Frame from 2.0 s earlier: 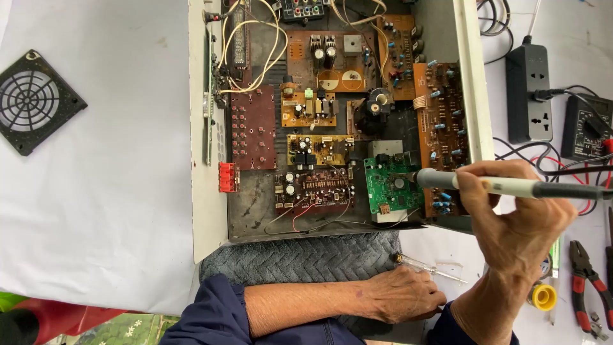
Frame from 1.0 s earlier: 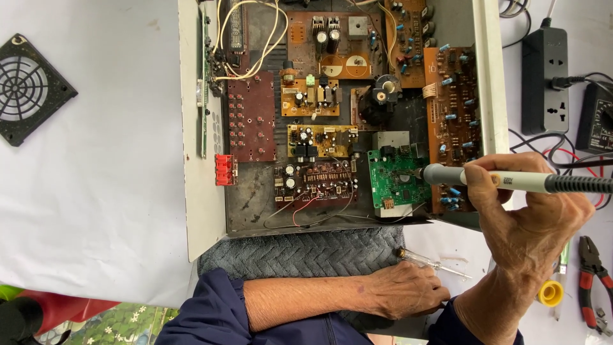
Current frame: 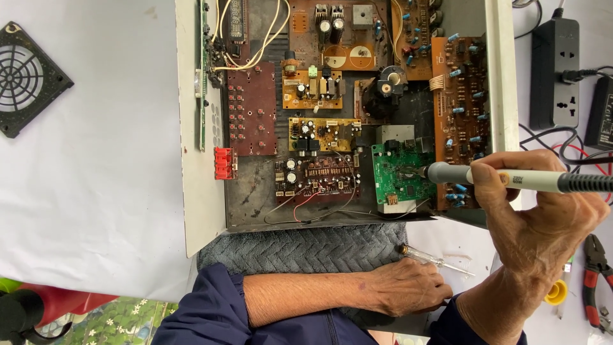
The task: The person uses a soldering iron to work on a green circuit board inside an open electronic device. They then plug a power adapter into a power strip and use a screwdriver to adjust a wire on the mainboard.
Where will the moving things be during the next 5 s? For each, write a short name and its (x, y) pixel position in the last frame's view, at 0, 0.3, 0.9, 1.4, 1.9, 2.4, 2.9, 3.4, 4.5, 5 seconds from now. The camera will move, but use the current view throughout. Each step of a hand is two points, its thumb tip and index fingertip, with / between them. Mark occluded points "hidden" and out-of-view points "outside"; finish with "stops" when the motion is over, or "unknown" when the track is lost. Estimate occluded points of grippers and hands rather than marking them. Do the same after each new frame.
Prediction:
grey and white soldering iron: (505, 178) (505, 178) (511, 180) (500, 178) (499, 180) (496, 175) (504, 177) (506, 177) (581, 176) outside
left hand: (433, 292)/(432, 295) (432, 290)/(430, 295) (432, 290)/(430, 295) (429, 290)/(432, 295) (429, 289)/(430, 295) (432, 290)/(430, 296) (431, 290)/(432, 295) (436, 292)/(435, 294) (446, 309)/(432, 298) (446, 310)/(433, 295)
right hand: (478, 157)/(488, 167) (479, 157)/(488, 165) (488, 155)/(492, 169) (471, 158)/(484, 165) (476, 158)/(481, 166) (472, 162)/(478, 165) (486, 156)/(495, 168) (487, 157)/(491, 166) outside outside

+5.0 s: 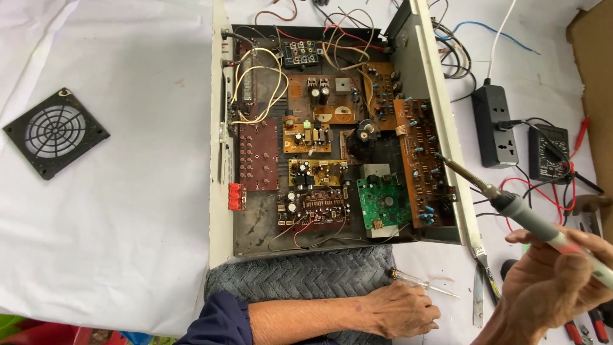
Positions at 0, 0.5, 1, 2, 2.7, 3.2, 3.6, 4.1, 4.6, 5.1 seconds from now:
grey and white soldering iron: (536, 225) (542, 209) (505, 213) (396, 236) (397, 219) (389, 222) (396, 224) (390, 218) (397, 220) (377, 205)
left hand: (436, 327)/(423, 316) (437, 327)/(422, 317) (436, 325)/(424, 319) (431, 314)/(419, 319) (429, 317)/(424, 318) (432, 327)/(411, 326) (428, 314)/(415, 319) (425, 312)/(417, 318) (433, 328)/(422, 318) (431, 328)/(413, 323)
right hand: (578, 251)/(571, 239) (569, 233)/(579, 229) (538, 231)/(535, 224) (400, 246)/(403, 237) (396, 222)/(406, 215) (387, 223)/(394, 216) (394, 224)/(401, 218) (388, 219)/(396, 212) (395, 220)/(406, 215) (371, 208)/(378, 199)

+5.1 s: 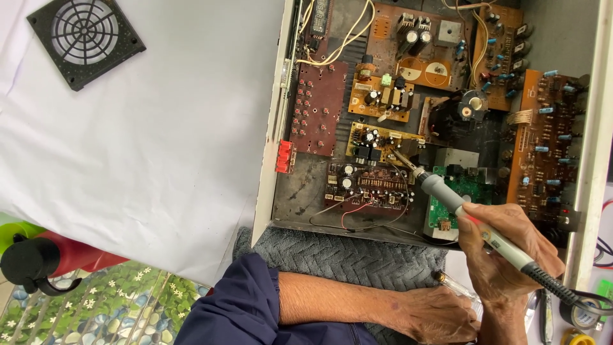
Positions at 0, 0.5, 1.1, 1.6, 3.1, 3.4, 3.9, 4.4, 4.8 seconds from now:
grey and white soldering iron: (469, 213) (524, 228) (608, 237) (610, 236) (490, 216) (484, 216) (481, 213) (493, 218) (490, 220)
left hand: outside/(450, 334) (472, 332)/(457, 327) (470, 328)/(459, 321) (461, 322)/(452, 316) outside/(464, 330) (472, 342)/(463, 330) (473, 344)/(462, 329) (473, 337)/(465, 328) (473, 339)/(466, 328)
right hand: (461, 213)/(474, 205) (526, 233)/(548, 225) (584, 223)/(604, 219) (595, 228)/(593, 219) (466, 212)/(475, 195) (460, 213)/(468, 195) (459, 216)/(472, 194) (470, 208)/(482, 199) (465, 210)/(476, 198)

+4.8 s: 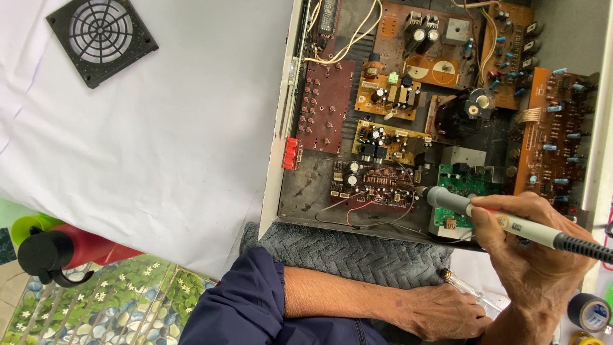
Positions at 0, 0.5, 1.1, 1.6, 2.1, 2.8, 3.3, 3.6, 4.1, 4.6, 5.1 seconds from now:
grey and white soldering iron: (496, 218) (566, 244) (578, 244) (577, 238) (609, 253) outside outside outside outside outside outside
left hand: (479, 340)/(472, 329) (467, 323)/(472, 326) (459, 317)/(470, 324) (459, 318)/(470, 324) (465, 318)/(470, 324) (461, 256)/(451, 242) (434, 228)/(432, 219) (437, 223)/(434, 219) (440, 221)/(442, 221) (458, 222)/(462, 222) (467, 223)/(465, 226)
right hand: (472, 208)/(483, 196) (563, 232)/(573, 229) (561, 210)/(567, 229) (561, 209)/(566, 222) (598, 224)/(595, 238) outside outside outside outside outside outside

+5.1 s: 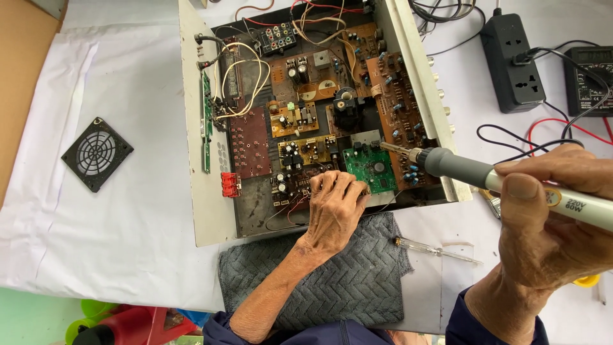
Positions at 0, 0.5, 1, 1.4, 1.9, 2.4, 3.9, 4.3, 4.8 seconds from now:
grey and white soldering iron: (498, 180) (485, 176) (475, 174) (476, 172) (470, 173) (465, 172) (476, 179) (476, 176) (468, 179)
left hand: (365, 186)/(360, 187) (361, 189)/(356, 190) (363, 193)/(355, 186) (362, 192)/(357, 190) (360, 190)/(357, 190) (362, 196)/(354, 185) (342, 141)/(358, 140) (348, 138)/(361, 139) (342, 142)/(357, 143)
right hand: (520, 170)/(518, 172) (501, 164)/(501, 166) (491, 162)/(493, 165) (493, 163)/(490, 167) (485, 161)/(487, 163) (478, 164)/(478, 165) (498, 169)/(490, 171) (495, 167)/(491, 168) (487, 171)/(481, 171)

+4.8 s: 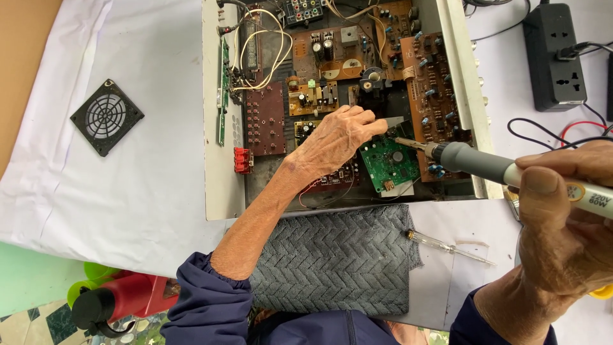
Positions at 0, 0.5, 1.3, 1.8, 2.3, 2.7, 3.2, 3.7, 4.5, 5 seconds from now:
grey and white soldering iron: (512, 173) (506, 173) (499, 176) (499, 174) (499, 173) (492, 172) (487, 173) (484, 172) (474, 176) (471, 176)
left hand: (365, 125)/(381, 127) (366, 136)/(369, 144) (370, 161)/(369, 156) (371, 172)/(368, 166) (365, 176)/(364, 169) (337, 205)/(337, 190) (332, 202)/(338, 204) (323, 198)/(331, 208) (337, 210)/(331, 216) (350, 215)/(345, 206)
right hand: (539, 166)/(526, 166) (525, 165)/(516, 167) (514, 165)/(512, 169) (517, 164)/(511, 168) (522, 162)/(511, 163) (517, 162)/(506, 165) (511, 163)/(500, 166) (508, 161)/(497, 166) (479, 167)/(480, 170) (471, 165)/(481, 162)

